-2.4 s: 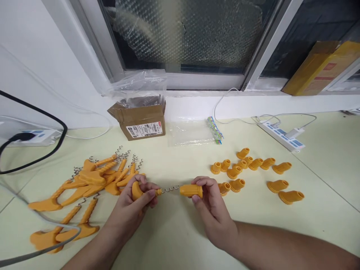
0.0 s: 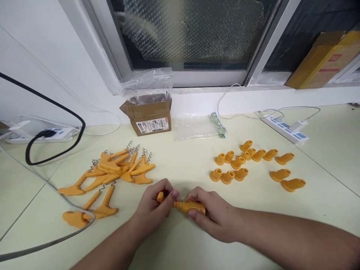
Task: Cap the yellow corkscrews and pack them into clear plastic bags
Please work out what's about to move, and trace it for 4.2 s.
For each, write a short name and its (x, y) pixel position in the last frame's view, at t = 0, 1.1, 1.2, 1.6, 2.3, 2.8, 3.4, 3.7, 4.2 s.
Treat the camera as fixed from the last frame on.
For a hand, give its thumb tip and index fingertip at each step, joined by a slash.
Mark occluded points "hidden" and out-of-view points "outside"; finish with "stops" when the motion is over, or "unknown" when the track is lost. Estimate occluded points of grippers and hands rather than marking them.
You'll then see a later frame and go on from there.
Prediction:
yellow corkscrew: (169, 201) (203, 168) (204, 168) (195, 165) (191, 163) (189, 157) stops
yellow corkscrew cap: (194, 208) (194, 186) (194, 187) (183, 176) (186, 181) (190, 170) stops
yellow corkscrew: hidden hidden hidden hidden (157, 168) (155, 171) (165, 183) (165, 181) (174, 191)
yellow corkscrew cap: (215, 175) (215, 175) (215, 175) (215, 175) (215, 175) (215, 175) (208, 187) (204, 180) (201, 185)
left hand: (178, 189)/(171, 200) (154, 178)/(160, 175) (151, 176)/(157, 174) (150, 171)/(156, 166) (162, 173)/(155, 171) (159, 173)/(146, 160) (165, 184)/(159, 169) (167, 181)/(159, 170) (180, 197)/(176, 179)
right hand: (190, 214)/(189, 207) (196, 196)/(188, 177) (196, 197)/(187, 180) (196, 204)/(182, 180) (188, 193)/(184, 178) (198, 192)/(191, 172) (206, 190)/(203, 183) (200, 184)/(206, 178) (205, 189)/(200, 186)

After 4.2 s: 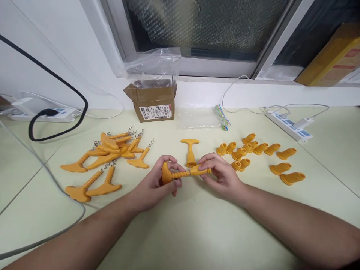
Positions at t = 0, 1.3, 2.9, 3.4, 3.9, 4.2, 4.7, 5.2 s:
yellow corkscrew cap: (191, 158) (191, 158) (200, 161) stops
yellow corkscrew: (173, 175) (175, 190) (183, 148) stops
yellow corkscrew cap: (200, 171) (198, 185) (189, 160) stops
yellow corkscrew: (140, 160) (140, 160) (168, 157) (166, 159) (158, 156) (152, 159) (163, 163) (165, 162)
yellow corkscrew cap: (236, 166) (236, 166) (236, 166) (236, 166) (236, 166) (232, 169) (219, 167) (208, 162)
left hand: (179, 180)/(176, 164) (181, 191)/(169, 193) (166, 169)/(176, 164) (165, 165)/(172, 160) (149, 152)/(152, 146) (148, 151)/(147, 150) (171, 164)/(160, 148) (173, 164)/(165, 153)
right hand: (204, 175)/(199, 171) (200, 170)/(201, 183) (202, 169)/(199, 159) unknown

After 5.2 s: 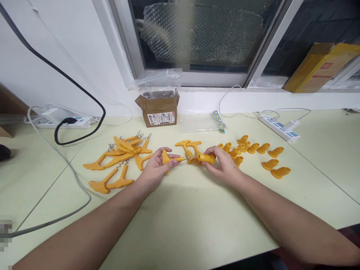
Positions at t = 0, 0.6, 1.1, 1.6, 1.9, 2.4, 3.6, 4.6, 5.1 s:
yellow corkscrew: (170, 160) (172, 161) (178, 170) (177, 178) (183, 187) (191, 157) (177, 144) stops
yellow corkscrew cap: (207, 159) (207, 160) (199, 172) (201, 179) (204, 187) (210, 159) (184, 154) stops
yellow corkscrew: (142, 160) (142, 160) (142, 160) (142, 160) (142, 160) (142, 160) (153, 155) (173, 199) (173, 199)
yellow corkscrew cap: (220, 148) (220, 148) (220, 148) (220, 148) (220, 148) (220, 148) (220, 148) (215, 156) (214, 164)
left hand: (178, 160)/(171, 153) (180, 163)/(173, 157) (188, 171)/(179, 167) (189, 183)/(177, 175) (189, 191)/(187, 188) (183, 171)/(175, 154) (161, 160)/(167, 155) (168, 157)/(170, 154) (185, 184)/(186, 185)
right hand: (205, 162)/(206, 157) (209, 164)/(205, 157) (202, 177)/(198, 170) (197, 180)/(200, 183) (197, 176)/(196, 192) (212, 163)/(210, 160) (206, 172)/(197, 155) (215, 161)/(209, 157) (201, 195)/(195, 194)

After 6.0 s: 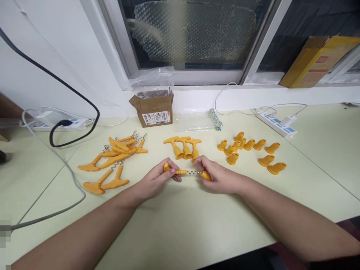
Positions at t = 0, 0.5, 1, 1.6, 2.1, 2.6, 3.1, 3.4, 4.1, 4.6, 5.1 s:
yellow corkscrew: (173, 171) (175, 175) (172, 173) (173, 180) (171, 184) (170, 175) (172, 178) (173, 174) (174, 162) (160, 148) (162, 145)
yellow corkscrew cap: (206, 175) (201, 175) (198, 173) (198, 182) (196, 187) (191, 174) (194, 179) (194, 175) (187, 182) (169, 162) (169, 157)
left hand: (175, 168)/(175, 172) (182, 174)/(180, 177) (182, 175)/(175, 174) (186, 185)/(179, 181) (184, 192)/(176, 185) (183, 183)/(172, 179) (183, 185)/(175, 180) (184, 180)/(177, 177) (177, 169)/(171, 158) (167, 154)/(161, 149) (173, 164)/(168, 147)
right hand: (203, 180)/(196, 168) (196, 182)/(199, 176) (195, 180)/(191, 173) (191, 181)/(194, 174) (192, 178)/(193, 181) (191, 182)/(194, 176) (193, 177)/(193, 178) (190, 181)/(194, 177) (189, 187)/(191, 177) (197, 171)/(195, 168) (199, 170)/(192, 159)

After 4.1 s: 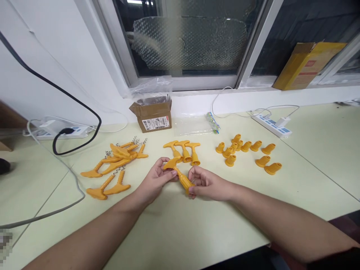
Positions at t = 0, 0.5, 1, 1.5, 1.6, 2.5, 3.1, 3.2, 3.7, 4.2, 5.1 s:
yellow corkscrew: (174, 166) (161, 153) (163, 151) (165, 152) (166, 150) stops
yellow corkscrew cap: (187, 184) (170, 167) (171, 163) (173, 167) (173, 164) stops
yellow corkscrew: hidden hidden hidden hidden hidden hidden (161, 169) (167, 166) (170, 170) (170, 171) (171, 177)
yellow corkscrew cap: (230, 160) (230, 160) (230, 160) (230, 160) (230, 160) (229, 160) (206, 165) (208, 162) (204, 165) (205, 164) (199, 177)
left hand: (177, 172)/(171, 162) (167, 158)/(161, 154) (173, 168)/(167, 151) (173, 164)/(170, 153) (172, 162)/(171, 154) (140, 157)/(145, 155) (162, 173)/(167, 168) (161, 171)/(166, 167) (165, 164)/(167, 164) (166, 163)/(168, 164) (169, 166)/(176, 173)
right hand: (189, 189)/(191, 180) (196, 174)/(194, 171) (199, 173)/(191, 162) (198, 173)/(191, 162) (198, 173)/(191, 162) (231, 157)/(230, 153) (208, 170)/(205, 166) (207, 168)/(204, 163) (200, 172)/(201, 163) (206, 168)/(199, 161) (196, 185)/(197, 176)

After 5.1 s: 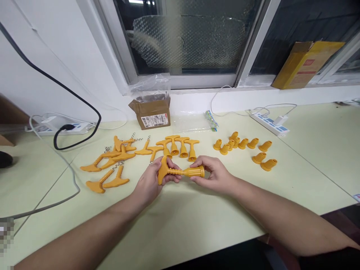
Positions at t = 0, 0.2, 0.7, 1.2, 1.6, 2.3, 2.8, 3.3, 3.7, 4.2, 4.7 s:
yellow corkscrew: (168, 171) (167, 173) (169, 182) (164, 171) (168, 181) (167, 186) (168, 179) (174, 184) (188, 162) (203, 146) (203, 145)
yellow corkscrew cap: (195, 172) (193, 174) (197, 185) (190, 172) (195, 183) (192, 183) (191, 182) (199, 185) (210, 171) (205, 156) (205, 155)
left hand: (165, 160)/(172, 168) (166, 164)/(168, 172) (184, 192)/(168, 184) (179, 174)/(163, 171) (182, 188)/(167, 183) (182, 191)/(167, 190) (183, 185)/(168, 181) (181, 187)/(177, 188) (168, 166)/(164, 154) (162, 162)/(163, 158) (146, 154)/(152, 147)
right hand: (191, 179)/(192, 171) (188, 177)/(191, 172) (188, 175)/(192, 182) (191, 181)/(192, 171) (189, 174)/(191, 181) (189, 175)/(192, 185) (190, 185)/(191, 182) (195, 181)/(190, 183) (202, 165)/(202, 163) (201, 162)/(201, 153) (201, 159)/(200, 149)

